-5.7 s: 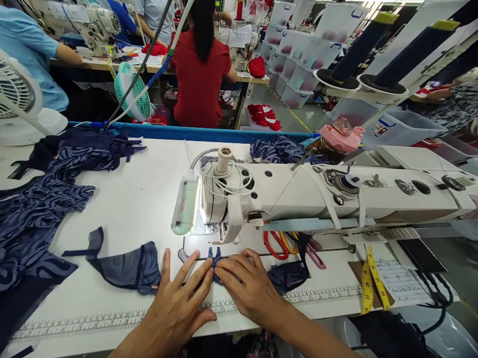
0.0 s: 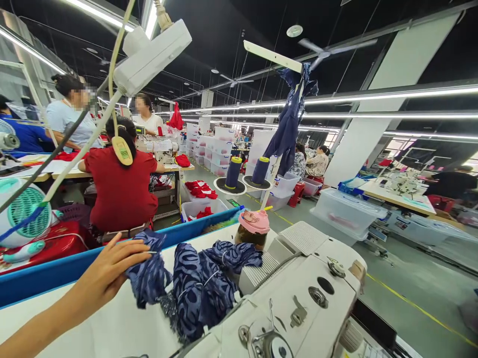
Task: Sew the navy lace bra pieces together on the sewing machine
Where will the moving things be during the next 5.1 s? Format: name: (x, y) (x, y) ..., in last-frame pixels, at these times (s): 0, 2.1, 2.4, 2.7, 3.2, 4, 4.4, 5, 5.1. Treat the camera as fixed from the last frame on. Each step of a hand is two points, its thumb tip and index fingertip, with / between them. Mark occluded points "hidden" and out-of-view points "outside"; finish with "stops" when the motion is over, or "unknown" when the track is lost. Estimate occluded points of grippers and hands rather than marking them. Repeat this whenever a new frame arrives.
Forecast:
bundle of navy lace pieces: (148, 268) hidden outside outside outside hidden hidden hidden hidden
left hand: (127, 267)/(150, 256) (216, 249)/(232, 245) (208, 266)/(228, 260) (93, 276)/(105, 269) outside unknown

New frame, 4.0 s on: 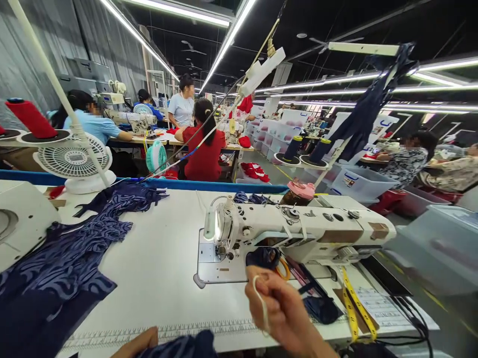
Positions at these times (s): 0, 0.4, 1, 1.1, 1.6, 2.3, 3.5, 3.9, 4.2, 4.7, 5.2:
bundle of navy lace pieces: (171, 260) (164, 303) (190, 307) (201, 302) (193, 304) (192, 303) (187, 278) (176, 212) (175, 207) stops
white tie string: (261, 300) (238, 190) hidden hidden hidden hidden hidden hidden hidden hidden hidden
single navy lace cup piece: hidden hidden hidden hidden hidden hidden hidden hidden hidden (170, 208) (188, 255)
right hand: (264, 281)/(268, 290) (241, 195)/(235, 188) (213, 294)/(207, 286) (205, 296)/(200, 280) (205, 290)/(200, 270) (201, 309)/(201, 294) (211, 274)/(203, 264) (225, 277)/(218, 278) (227, 283)/(221, 286) (229, 293)/(222, 296) (231, 284)/(222, 284)

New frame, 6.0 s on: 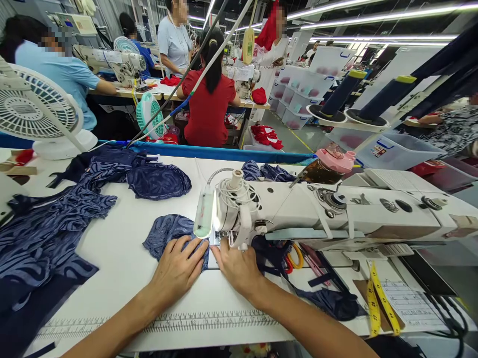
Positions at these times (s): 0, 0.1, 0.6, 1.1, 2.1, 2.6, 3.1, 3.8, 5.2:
navy mesh bra with straps: (299, 282) (299, 282) (299, 282) (299, 282) (305, 278) (301, 274) (298, 271) (306, 282) (306, 282)
single navy lace cup piece: (175, 239) (175, 238) (184, 230) (185, 221) (185, 223) stops
left hand: (199, 257)/(209, 242) (200, 257)/(208, 241) (208, 247)/(212, 236) (202, 244)/(214, 240) (191, 250)/(214, 250) (194, 248)/(214, 250) (194, 250)/(214, 249) (190, 252)/(203, 247) (206, 257)/(204, 268)
right hand: (217, 244)/(222, 245) (221, 242)/(220, 245) (227, 257)/(221, 250) (221, 257)/(217, 247) (284, 247)/(275, 242) unknown

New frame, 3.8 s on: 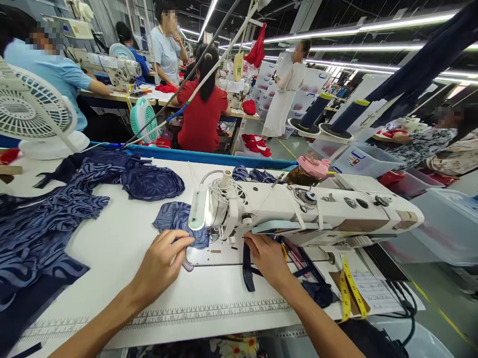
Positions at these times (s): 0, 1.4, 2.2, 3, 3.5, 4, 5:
left hand: (184, 246)/(196, 242) (199, 252)/(196, 262) (199, 240)/(203, 242) (192, 246)/(205, 246) (193, 245)/(204, 243) (192, 243)/(205, 242) (186, 244)/(206, 242)
right hand: (246, 241)/(240, 241) (215, 256)/(211, 256) (221, 251)/(213, 246) (219, 250)/(208, 241) (220, 250)/(209, 241) (219, 249)/(208, 242) (236, 240)/(231, 242)

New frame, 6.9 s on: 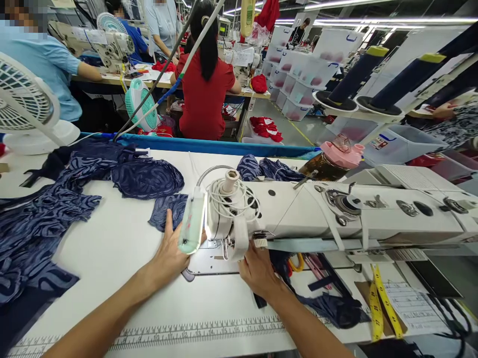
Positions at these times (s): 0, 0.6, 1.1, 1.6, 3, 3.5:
single navy lace cup piece: (176, 215) (174, 217) (171, 216) (175, 252) (171, 322) (145, 253)
left hand: (183, 245)/(201, 246) (186, 249)/(208, 246) (192, 241)/(203, 240) (186, 270)/(193, 267) (170, 298)/(168, 305) (155, 219)/(158, 222)
right hand: (243, 248)/(232, 245) (242, 251)/(232, 246) (240, 251)/(232, 247) (230, 263)/(217, 257) (224, 272)/(222, 278) (238, 261)/(233, 266)

